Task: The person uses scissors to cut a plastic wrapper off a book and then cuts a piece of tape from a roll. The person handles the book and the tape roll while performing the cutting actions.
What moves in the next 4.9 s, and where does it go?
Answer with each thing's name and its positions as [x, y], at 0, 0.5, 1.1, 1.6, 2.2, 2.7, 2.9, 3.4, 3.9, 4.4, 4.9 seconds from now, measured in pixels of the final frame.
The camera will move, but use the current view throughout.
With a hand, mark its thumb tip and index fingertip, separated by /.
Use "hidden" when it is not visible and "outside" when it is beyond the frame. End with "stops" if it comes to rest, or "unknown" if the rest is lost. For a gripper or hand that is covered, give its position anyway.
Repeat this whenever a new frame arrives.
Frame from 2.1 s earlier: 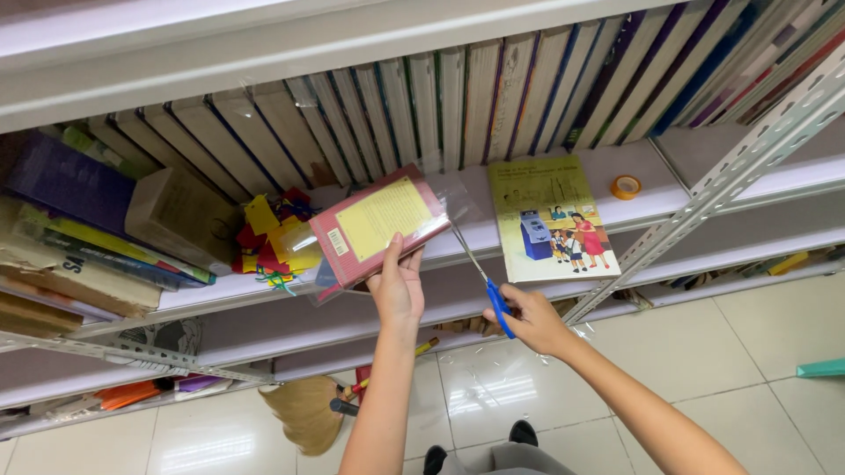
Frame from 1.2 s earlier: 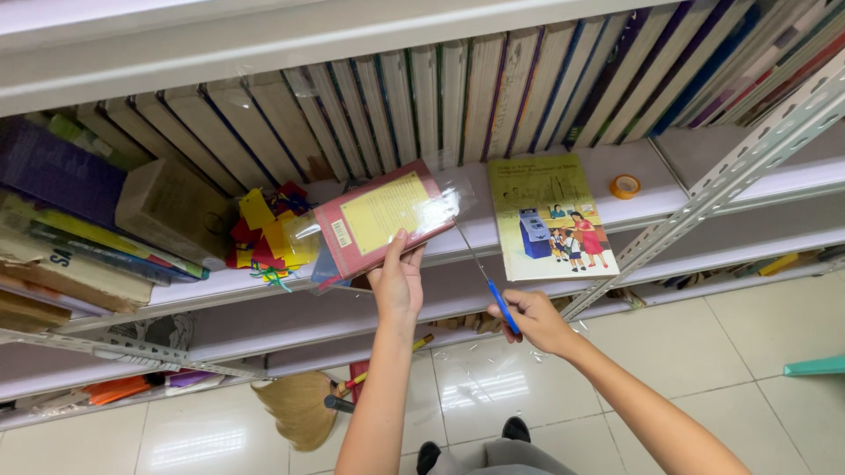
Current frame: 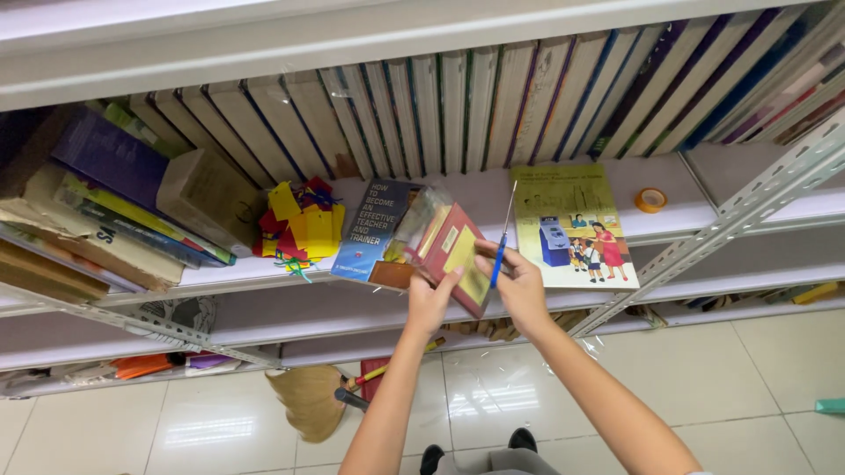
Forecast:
red book with yellow label in clear plastic wrap: [453, 256] [476, 257] [471, 251] [463, 255] [386, 277] [315, 270] [297, 269] stops
blue-handled scissors: [503, 241] [536, 216] [526, 227] [549, 235] [498, 285] [469, 319] [461, 344] [433, 346] [425, 339] stops
left hand: [458, 270]/[454, 258] [476, 275]/[434, 213] [452, 269]/[465, 254] [403, 258]/[441, 250] [378, 292]/[364, 270] [307, 290]/[290, 268] [290, 289]/[277, 268] [279, 291]/[271, 267] [282, 290]/[275, 265] [281, 290]/[273, 265] [287, 290]/[280, 266]
right hand: [477, 263]/[477, 248] [504, 254]/[493, 240] [528, 240]/[505, 240] [504, 264]/[488, 260] [511, 321]/[513, 327] [484, 349]/[489, 352] [477, 362]/[485, 373] [448, 366]/[457, 379] [439, 359]/[451, 373] stops

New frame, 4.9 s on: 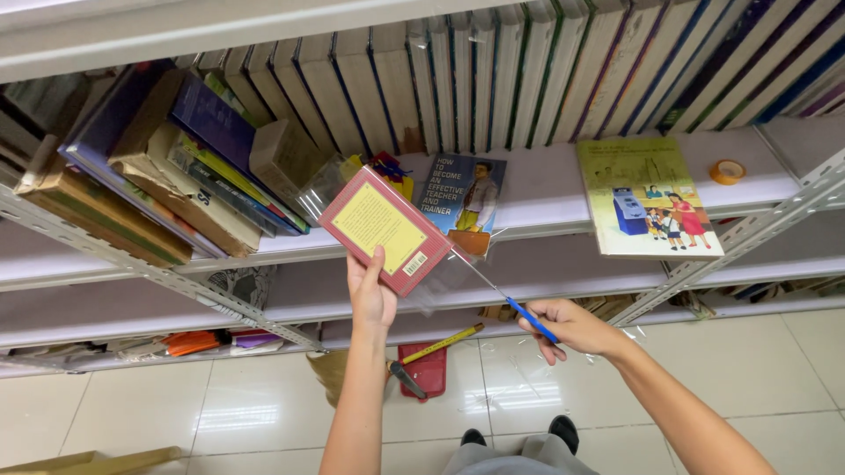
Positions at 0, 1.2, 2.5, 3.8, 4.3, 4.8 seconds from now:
red book with yellow label in clear plastic wrap: [384, 230] [378, 227] [395, 223] [420, 232] stops
blue-handled scissors: [510, 301] [521, 304] [517, 295] [527, 291] [528, 293] [544, 286]
left hand: [376, 249]/[365, 228] [367, 243]/[361, 225] [385, 242]/[382, 221] [403, 238]/[412, 229] [403, 236]/[411, 226] [410, 243]/[414, 228]
right hand: [525, 321]/[534, 336] [530, 330]/[540, 338] [528, 321]/[534, 332] [540, 315]/[544, 329] [542, 317]/[548, 331] [550, 312]/[563, 326]

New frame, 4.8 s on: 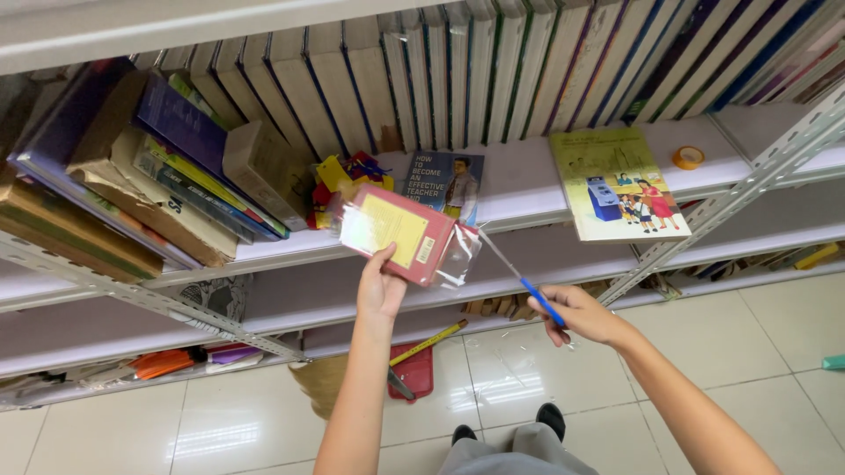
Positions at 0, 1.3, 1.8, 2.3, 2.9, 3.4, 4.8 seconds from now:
red book with yellow label in clear plastic wrap: [399, 235] [429, 245] [430, 235] [428, 227] [441, 224] [438, 216] [429, 218]
blue-handled scissors: [524, 281] [511, 269] [509, 262] [523, 265] [537, 266] [536, 265] [540, 279]
left hand: [389, 247]/[392, 232] [437, 262]/[437, 243] [443, 253]/[437, 233] [441, 246]/[432, 226] [442, 241]/[427, 215] [435, 225]/[417, 209] [402, 210]/[403, 208]
right hand: [532, 306]/[546, 320] [510, 299]/[514, 300] [510, 291]/[512, 299] [525, 295]/[529, 307] [540, 292]/[550, 309] [539, 295]/[550, 312] [553, 304]/[562, 324]

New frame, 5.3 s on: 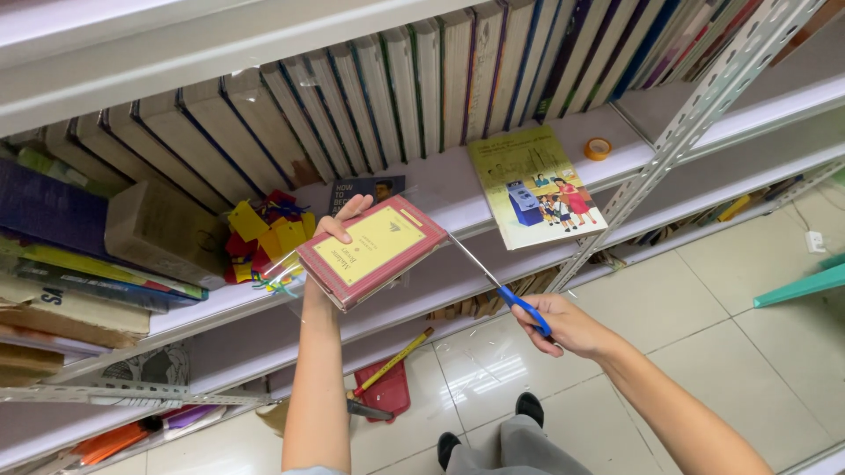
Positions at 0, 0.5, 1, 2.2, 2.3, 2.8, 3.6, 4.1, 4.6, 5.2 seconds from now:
red book with yellow label in clear plastic wrap: [372, 249] [363, 251] [422, 250] [504, 225] [502, 227] [474, 246] [369, 236] [394, 234] [400, 236] [406, 239]
blue-handled scissors: [503, 289] [518, 280] [529, 214] [574, 186] [574, 186] [550, 191] [551, 198] stops
left hand: [331, 236]/[344, 244] [324, 255]/[332, 249] [390, 245]/[396, 251] [476, 224]/[476, 226] [472, 231]/[475, 229] [450, 247]/[448, 250] [347, 236]/[356, 236] [383, 222]/[375, 193] [411, 229]/[384, 222] [413, 227]/[385, 218]
right hand: [517, 310]/[534, 329] [524, 306]/[538, 323] [561, 225]/[564, 225] [576, 209]/[568, 201] [584, 202]/[575, 194] [581, 209]/[567, 198] [439, 239]/[433, 230] [419, 232]/[405, 228] [428, 240]/[414, 235] [427, 244]/[420, 234]

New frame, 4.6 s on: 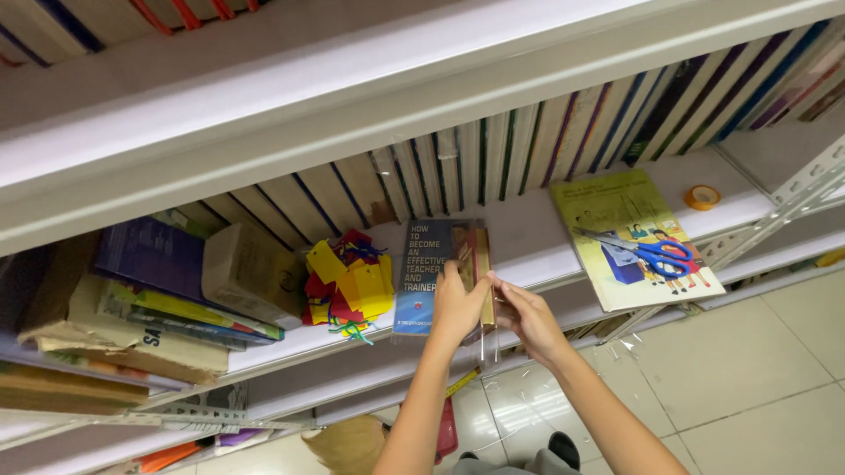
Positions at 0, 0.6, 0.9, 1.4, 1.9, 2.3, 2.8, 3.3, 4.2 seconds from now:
red book with yellow label in clear plastic wrap: [475, 280] [480, 282] [477, 283] [465, 289] [470, 283] [459, 301] [451, 304] [446, 308] [445, 309]
left hand: [490, 275]/[458, 263] [490, 271]/[456, 257] [460, 271]/[441, 264] [433, 284]/[416, 274] [466, 256]/[431, 251] [430, 292]/[409, 271] [416, 293]/[397, 275] [409, 298]/[381, 277] [463, 294]/[466, 292]
right hand: [507, 287]/[489, 278] [504, 289]/[494, 277] [511, 283]/[500, 274] [509, 283]/[503, 274] [470, 309]/[461, 281] [491, 285]/[482, 275] [496, 272]/[497, 266] stops

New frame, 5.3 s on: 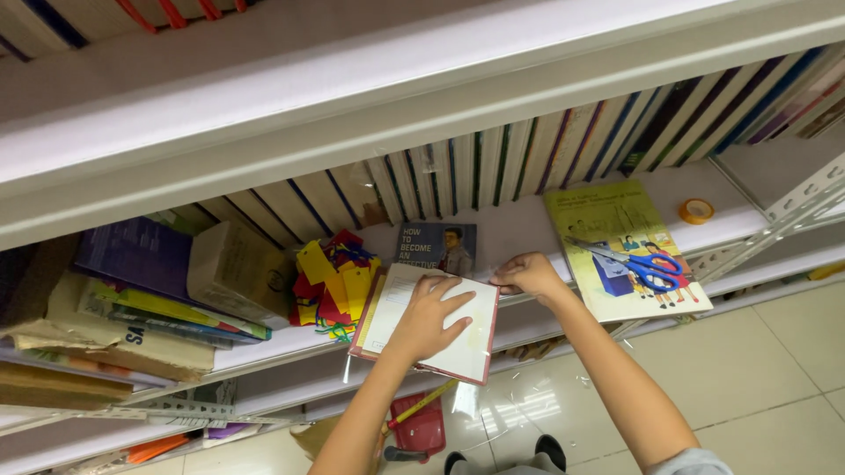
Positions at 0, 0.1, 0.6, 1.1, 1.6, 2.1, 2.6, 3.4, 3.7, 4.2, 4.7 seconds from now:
left hand: [468, 321]/[474, 296] [466, 323]/[472, 296] [460, 323]/[468, 296] [459, 321]/[474, 294] [459, 321]/[469, 284] [463, 316]/[470, 280] [463, 315]/[470, 277] [456, 303]/[474, 279] stops
right hand: [496, 277]/[499, 272] [497, 278]/[499, 276] [494, 278]/[497, 279] [491, 284]/[490, 276] [487, 291]/[482, 279] [499, 280]/[494, 269] [486, 281]/[490, 276] [495, 266]/[488, 272] [503, 273]/[490, 271] [487, 281]/[489, 269] [485, 277]/[483, 269]

